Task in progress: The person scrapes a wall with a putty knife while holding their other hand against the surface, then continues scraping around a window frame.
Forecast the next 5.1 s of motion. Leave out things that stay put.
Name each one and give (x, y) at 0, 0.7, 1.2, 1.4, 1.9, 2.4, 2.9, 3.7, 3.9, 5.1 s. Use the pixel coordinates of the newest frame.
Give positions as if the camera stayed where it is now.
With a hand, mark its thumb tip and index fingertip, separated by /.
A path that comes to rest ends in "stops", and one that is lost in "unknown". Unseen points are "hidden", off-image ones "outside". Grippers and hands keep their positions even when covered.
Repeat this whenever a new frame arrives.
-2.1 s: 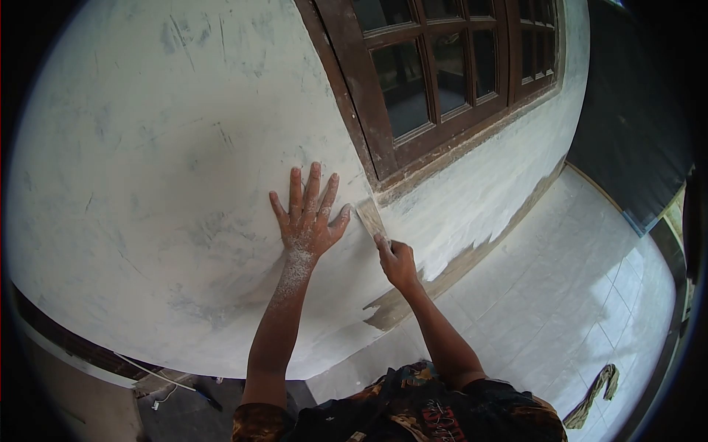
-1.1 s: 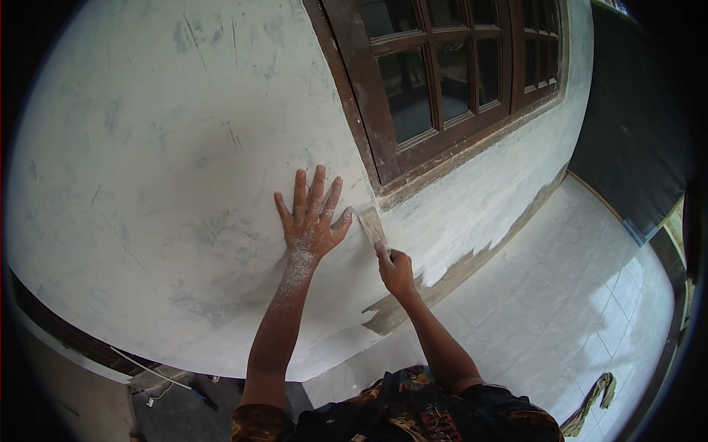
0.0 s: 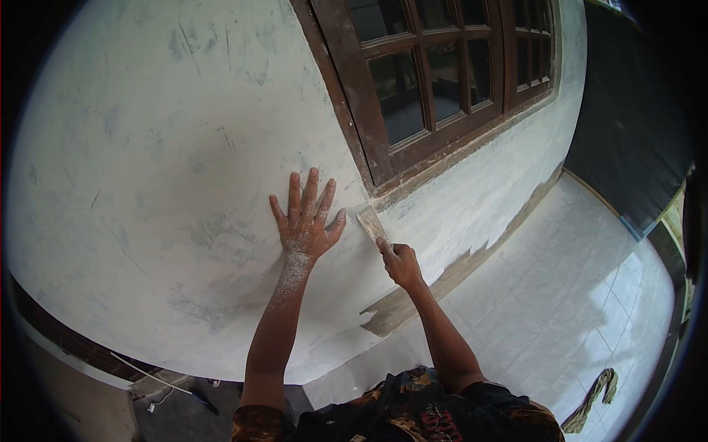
metal putty knife: (375, 230) (378, 231) (376, 227) (375, 224) (373, 221) (375, 228) (372, 230) (366, 224) (365, 223) (359, 210)
right hand: (380, 240)/(386, 264) (381, 240)/(391, 263) (381, 237)/(390, 262) (381, 235)/(392, 259) (379, 233)/(387, 258) (377, 240)/(384, 262) (372, 245)/(381, 255) (365, 240)/(374, 248) (366, 239)/(376, 247) (357, 228)/(366, 232)

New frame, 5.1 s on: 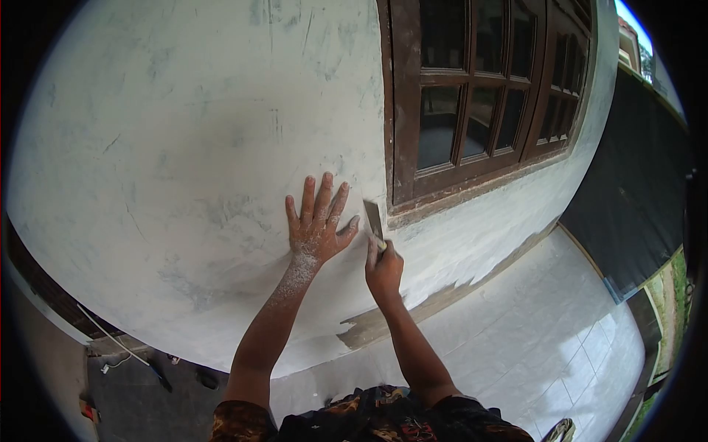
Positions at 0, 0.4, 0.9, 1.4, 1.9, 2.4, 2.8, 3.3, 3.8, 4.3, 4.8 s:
metal putty knife: (375, 224) (375, 223) (375, 216) (371, 186) (371, 179) (373, 183) (372, 176) (373, 168) (369, 147) (371, 155) (381, 195)
left hand: (352, 219)/(344, 184) (351, 219)/(344, 185) (347, 213)/(345, 180) (344, 182)/(344, 143) (339, 167)/(341, 125) (339, 170)/(340, 127) unknown
right hand: (370, 241)/(376, 246) (369, 239)/(375, 242) (370, 234)/(375, 239) (365, 208)/(374, 214) (366, 202)/(375, 210) (368, 204)/(377, 214) (367, 195)/(375, 208) (369, 188)/(379, 199) (368, 176)/(377, 187) (367, 181)/(377, 193) (383, 207)/(380, 233)

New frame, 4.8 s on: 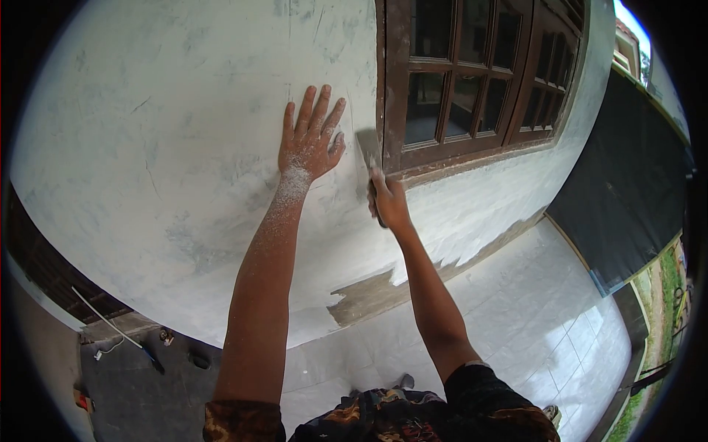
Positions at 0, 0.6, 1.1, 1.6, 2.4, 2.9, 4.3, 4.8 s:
metal putty knife: (372, 160) (374, 216) (371, 207) (369, 202) (370, 207) (370, 204) (370, 211) (368, 200)
left hand: (338, 136)/(342, 101) (339, 137)/(343, 101) (338, 136)/(342, 101) (339, 164)/(342, 132) (342, 176)/(342, 147) (346, 178)/(343, 149) unknown
right hand: (373, 171)/(370, 194) (376, 221)/(374, 241) (371, 213)/(372, 236) (370, 209)/(370, 232) (371, 214)/(371, 238) (371, 212)/(371, 236) (370, 216)/(370, 239) (369, 209)/(368, 231)

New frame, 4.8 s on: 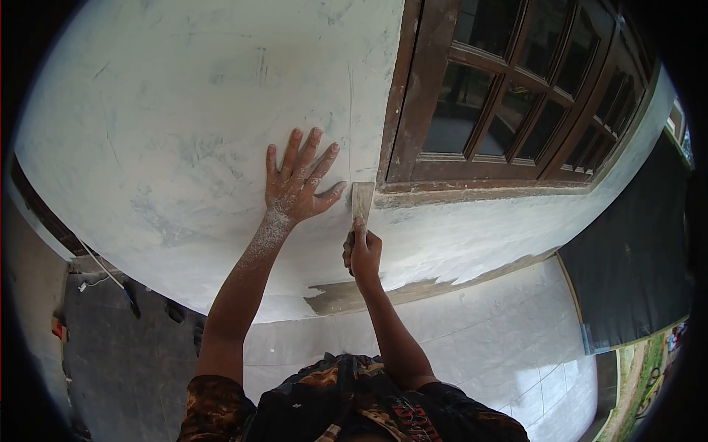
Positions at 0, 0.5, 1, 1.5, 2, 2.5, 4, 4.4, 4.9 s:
metal putty knife: (361, 210) (363, 218) (363, 213) (363, 212) (362, 225) (362, 209) (364, 208) (365, 212) (366, 222)

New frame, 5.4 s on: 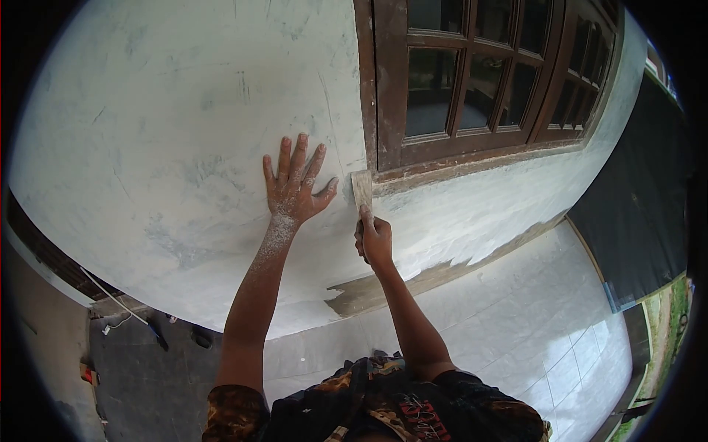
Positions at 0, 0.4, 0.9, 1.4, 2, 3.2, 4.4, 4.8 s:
metal putty knife: (363, 198) (364, 197) (368, 208) (369, 205) (370, 207) (371, 210) (370, 199) (369, 190)

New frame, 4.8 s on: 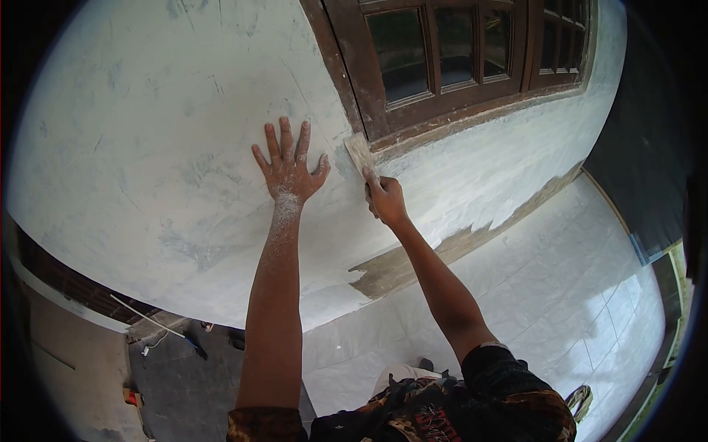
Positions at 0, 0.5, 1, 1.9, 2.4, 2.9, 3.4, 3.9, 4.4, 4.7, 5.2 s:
metal putty knife: (362, 160) (365, 170) (363, 172) (357, 163) (362, 174) (353, 160) (359, 171) (356, 169) (352, 161) (352, 162) (357, 174)

